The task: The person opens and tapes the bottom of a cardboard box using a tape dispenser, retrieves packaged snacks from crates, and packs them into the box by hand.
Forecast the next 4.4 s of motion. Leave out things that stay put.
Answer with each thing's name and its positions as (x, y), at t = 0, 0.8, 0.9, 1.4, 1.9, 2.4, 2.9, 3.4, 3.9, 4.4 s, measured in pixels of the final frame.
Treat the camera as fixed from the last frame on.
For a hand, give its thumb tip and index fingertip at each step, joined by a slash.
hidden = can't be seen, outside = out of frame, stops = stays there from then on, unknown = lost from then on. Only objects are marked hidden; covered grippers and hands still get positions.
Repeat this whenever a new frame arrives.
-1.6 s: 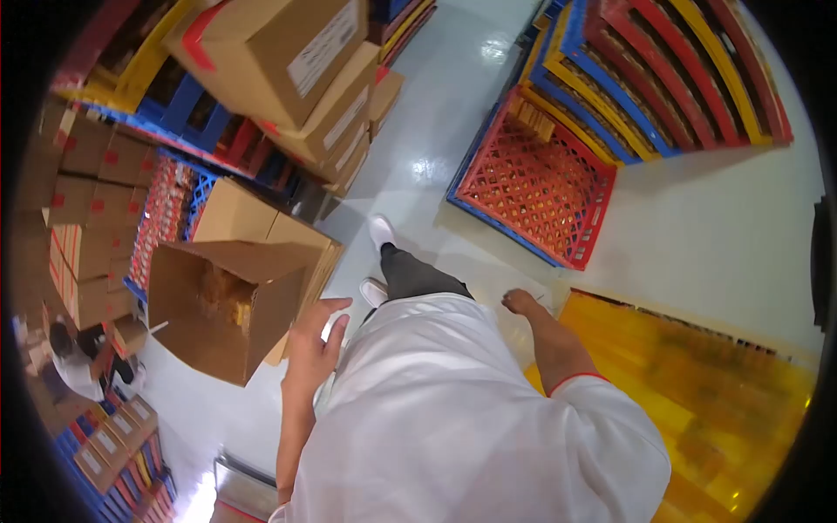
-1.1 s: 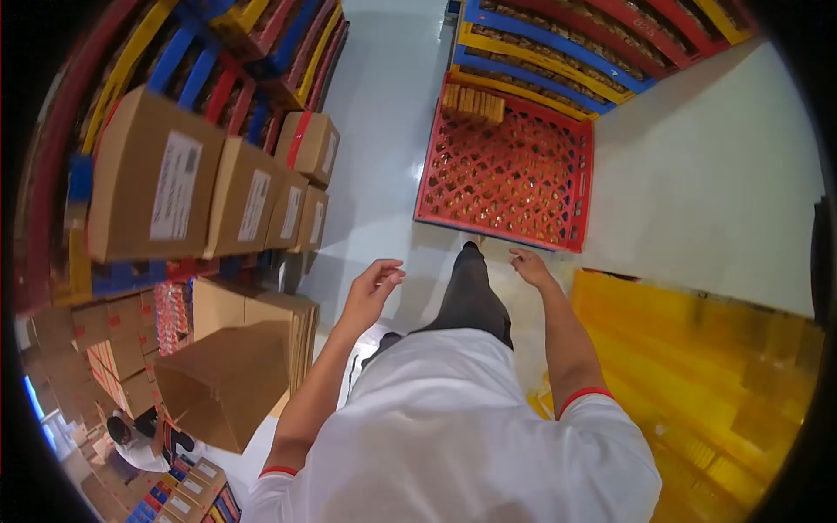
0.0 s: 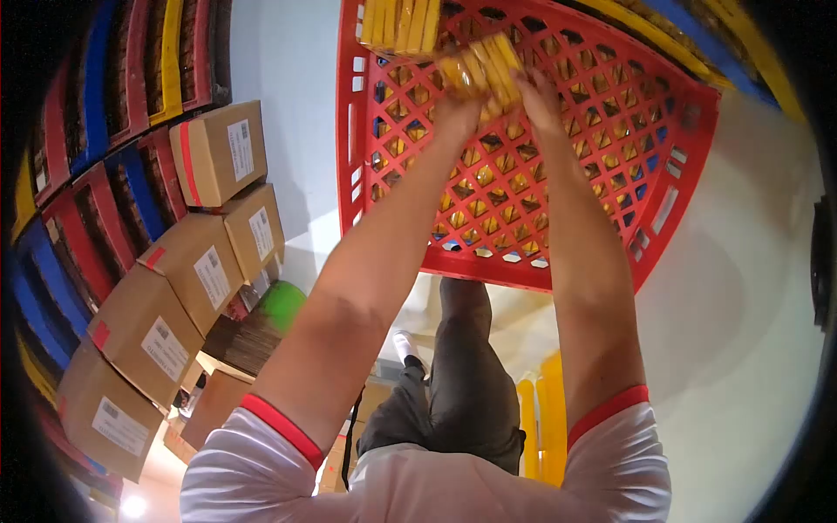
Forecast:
clear pack of yellow snack sticks: (464, 78) (283, 413) (271, 443) (237, 515) (225, 454) (229, 417) (224, 429) (225, 430) hidden hidden
clear pack of yellow snack sticks: (501, 68) (265, 490) (253, 502) outside (185, 495) (185, 498) (209, 467) (202, 479) stops
left hand: (491, 96)/(466, 79) (267, 425)/(282, 401) (260, 453)/(271, 432) outside/(229, 507) (223, 460)/(214, 444) (225, 420)/(227, 414) (212, 431)/(216, 420) (245, 451)/(229, 427) (235, 443)/(235, 429) (237, 430)/(236, 411)
right hand: (509, 68)/(526, 65) (297, 464)/(294, 427) (281, 477)/(263, 455) outside/(223, 514) (187, 491)/(174, 474) (190, 491)/(176, 474) (219, 456)/(212, 443) (208, 467)/(201, 457) (196, 470)/(189, 460) (195, 471)/(191, 461)

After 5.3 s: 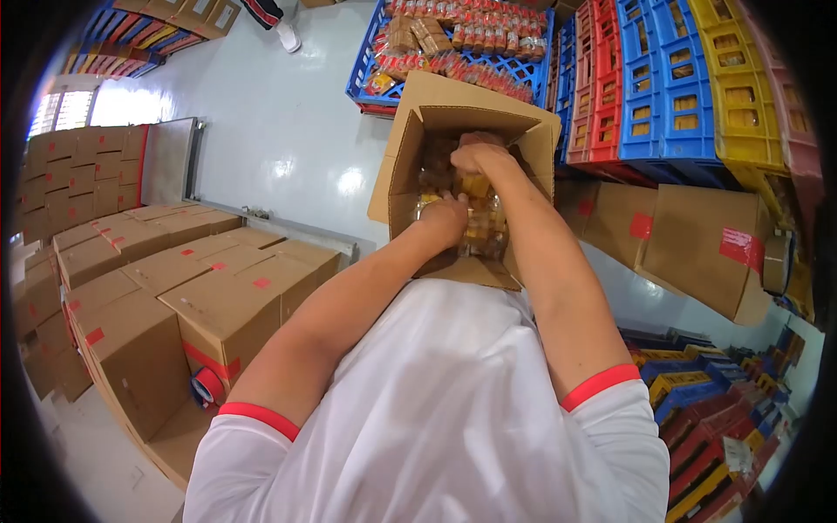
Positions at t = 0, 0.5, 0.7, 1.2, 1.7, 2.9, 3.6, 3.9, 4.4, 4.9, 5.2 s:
open brown cardboard box: (468, 196) (470, 195) (478, 193) (467, 193) (462, 191) (465, 158) (460, 158) (464, 148) (466, 162) (484, 165) (484, 159)
left hand: (451, 225)/(453, 201) (458, 142)/(455, 137) (498, 119)/(497, 106) (466, 112)/(466, 107) (429, 129)/(412, 83) (408, 155)/(422, 116) (401, 155)/(408, 109) (405, 160)/(417, 113) (402, 157)/(407, 110) (406, 159)/(409, 129) (417, 152)/(413, 132)
right hand: (461, 158)/(469, 157) (459, 182)/(474, 167) (466, 188)/(475, 170) (457, 185)/(475, 166) (499, 150)/(515, 139) (445, 171)/(466, 146) (445, 154)/(465, 130) (445, 158)/(465, 135) (458, 164)/(472, 149) (565, 175)/(572, 160) (486, 125)/(493, 80)

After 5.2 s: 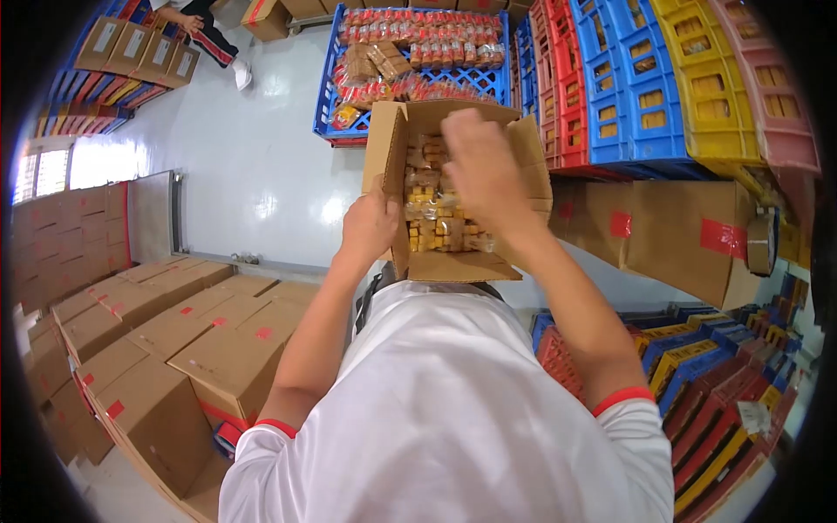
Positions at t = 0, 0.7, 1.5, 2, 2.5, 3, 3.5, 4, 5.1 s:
left hand: (389, 200)/(382, 180) (397, 203)/(389, 175) (390, 200)/(379, 181) (388, 217)/(374, 190) stops
right hand: (451, 169)/(452, 123) (425, 234)/(416, 206) (521, 157)/(510, 137) (487, 171)/(482, 167) (485, 252)/(489, 251) (487, 213)/(490, 212) (481, 172)/(484, 173) (464, 184)/(464, 181) (439, 251)/(442, 251)

